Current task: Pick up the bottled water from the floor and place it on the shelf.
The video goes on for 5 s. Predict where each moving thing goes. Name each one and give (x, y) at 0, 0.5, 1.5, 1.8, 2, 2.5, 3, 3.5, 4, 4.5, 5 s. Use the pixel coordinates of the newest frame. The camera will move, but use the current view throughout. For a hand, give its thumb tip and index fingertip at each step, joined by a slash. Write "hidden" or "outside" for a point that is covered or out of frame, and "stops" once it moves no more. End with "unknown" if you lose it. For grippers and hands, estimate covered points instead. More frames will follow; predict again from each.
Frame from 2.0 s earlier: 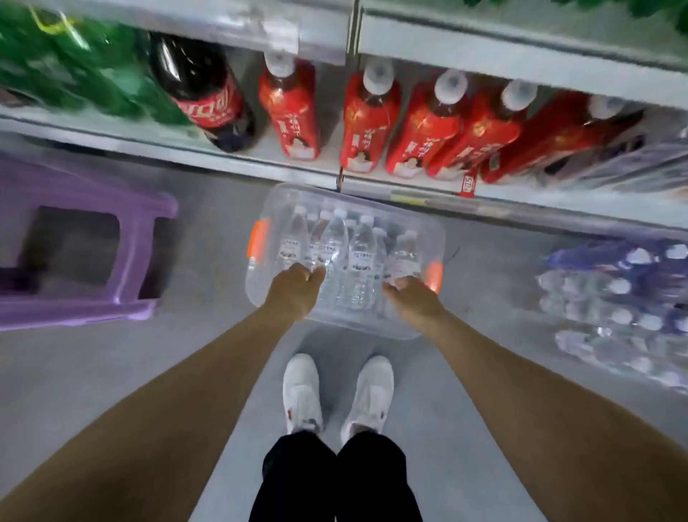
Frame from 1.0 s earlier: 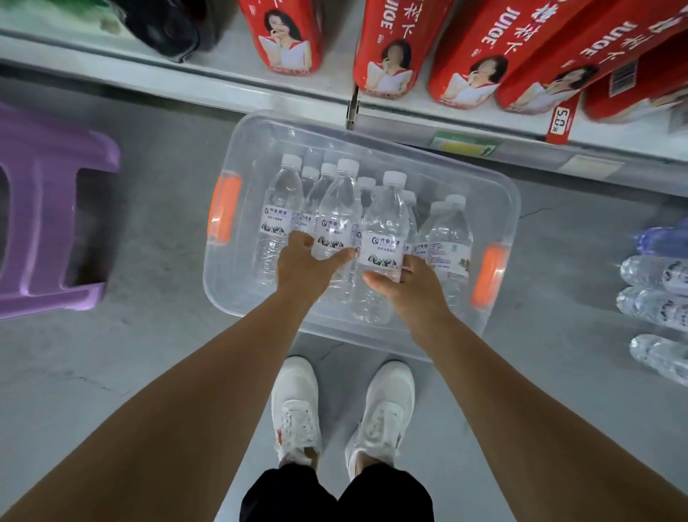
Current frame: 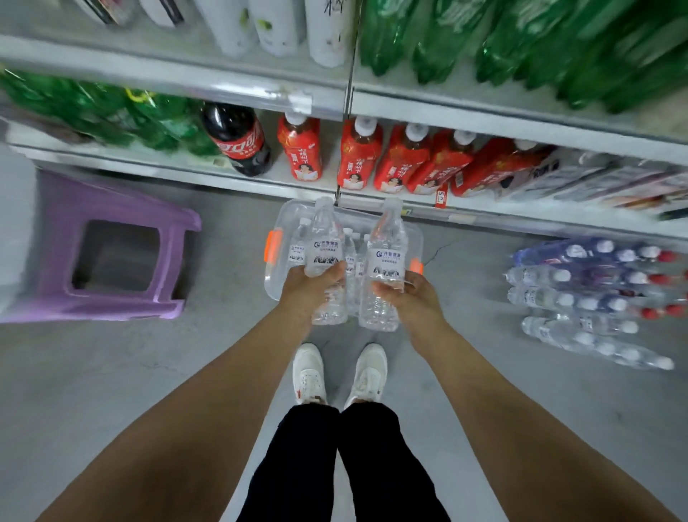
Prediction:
clear water bottle with white label: (385, 265) outside hidden hidden hidden hidden hidden hidden hidden hidden hidden
right hand: (372, 289)/(382, 277) (632, 322)/(649, 256) unknown

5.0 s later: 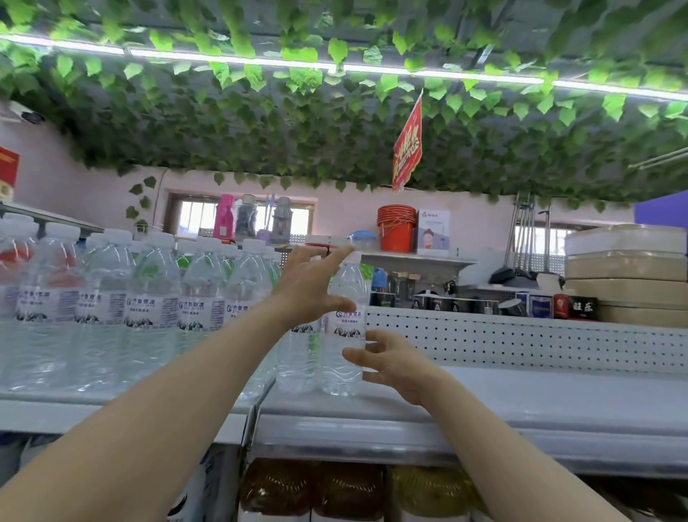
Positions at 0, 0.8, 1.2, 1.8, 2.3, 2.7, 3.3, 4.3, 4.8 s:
left hand: (360, 307)/(351, 240) (324, 332)/(315, 308) (261, 469)/(239, 427) outside outside unknown
right hand: (343, 354)/(347, 344) (377, 352)/(402, 337) (366, 462)/(402, 423) outside outside outside unknown

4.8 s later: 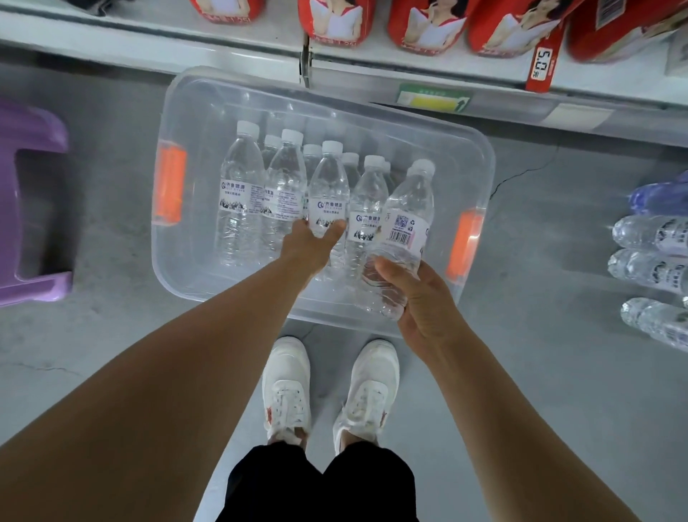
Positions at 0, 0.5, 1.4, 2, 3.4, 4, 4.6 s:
left hand: (343, 217)/(313, 225) (340, 226)/(321, 239) unknown

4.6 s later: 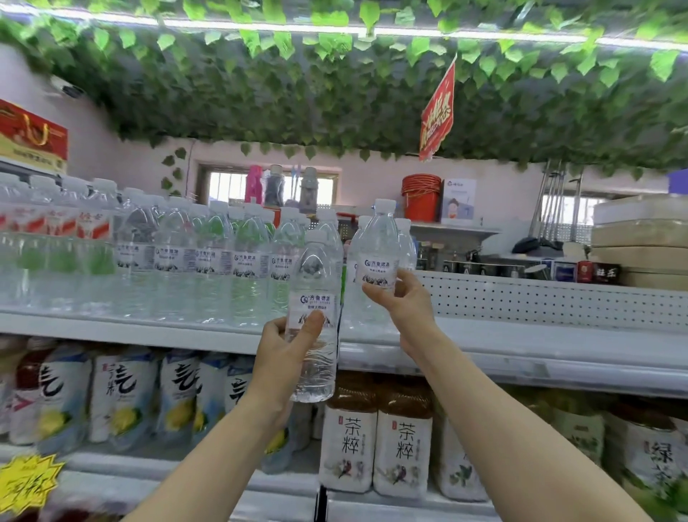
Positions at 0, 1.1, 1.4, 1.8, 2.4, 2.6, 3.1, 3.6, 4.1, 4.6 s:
clear water bottle with white label: (378, 269) (359, 275) stops
clear water bottle with white label: (313, 315) (293, 316) (323, 309) (406, 307) (421, 265) (411, 271) (400, 273) (396, 278) (399, 278) (402, 279)
left hand: (321, 311)/(306, 316) (301, 311)/(288, 312) (342, 300)/(321, 305) (420, 314)/(410, 306) (438, 251)/(430, 188) (426, 256)/(419, 197) (411, 257)/(407, 204) (410, 264)/(408, 209) stops
right hand: (362, 287)/(379, 271) (344, 290)/(368, 286) (360, 318)/(364, 302) (408, 348)/(412, 323) (416, 299)/(425, 279) (405, 300)/(416, 282) (397, 302)/(404, 287) (393, 309)/(400, 294) (397, 311)/(402, 297) (396, 313)/(404, 298)

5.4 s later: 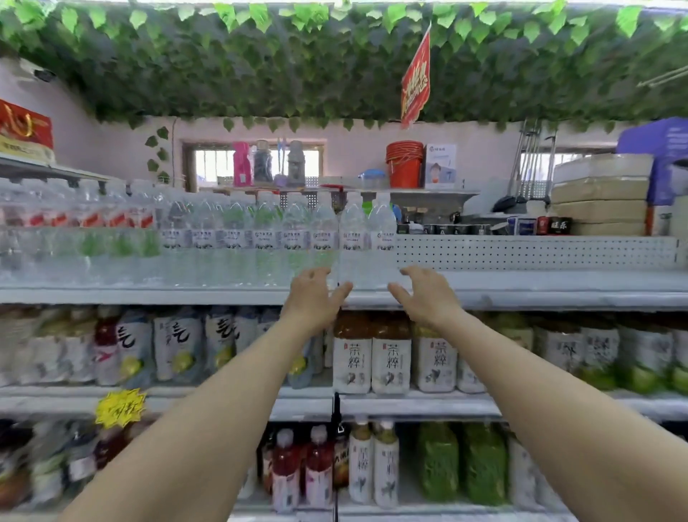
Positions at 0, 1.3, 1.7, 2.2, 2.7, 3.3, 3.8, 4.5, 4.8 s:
clear water bottle with white label: hidden hidden outside outside outside outside outside outside (455, 385)
clear water bottle with white label: hidden hidden outside outside outside outside outside (336, 504) (361, 379)
left hand: (348, 280)/(325, 268) outside outside outside outside outside outside (337, 494)/(331, 491) (370, 379)/(364, 376)
right hand: (390, 283)/(402, 270) outside outside outside outside outside outside outside (442, 413)/(435, 400)

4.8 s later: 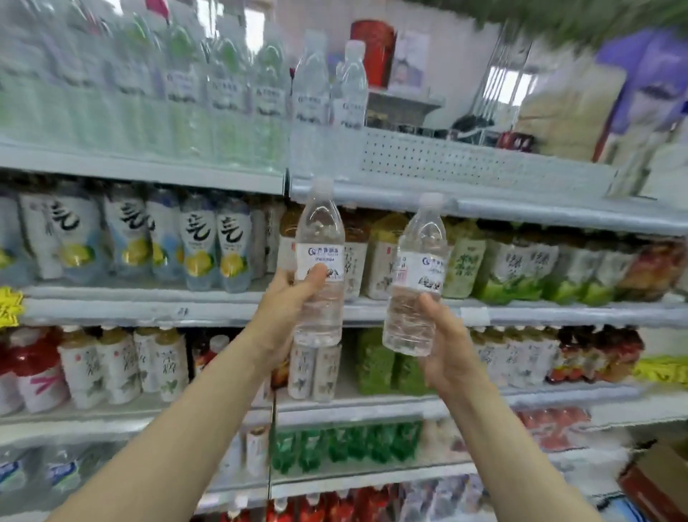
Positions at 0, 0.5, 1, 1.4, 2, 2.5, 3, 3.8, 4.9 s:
clear water bottle with white label: (418, 276) (440, 106) (378, 123) (376, 124) (363, 124) stops
clear water bottle with white label: (319, 264) (351, 167) (349, 157) (352, 152) (399, 140) (448, 117) (418, 125) (407, 131) (434, 114)
left hand: (332, 261)/(320, 263) (369, 146)/(331, 157) (365, 143)/(342, 157) (365, 143)/(347, 152) (414, 142)/(395, 143) (466, 101)/(472, 26) (432, 113)/(436, 54) (418, 118)/(424, 62) (424, 96)/(398, 79)
right hand: (413, 299)/(399, 289) (428, 124)/(438, 113) (372, 143)/(381, 133) (368, 142)/(378, 140) (406, 174)/(402, 158) (446, 144)/(445, 134) (416, 150)/(413, 139) (406, 158)/(408, 144) (451, 112)/(457, 110)

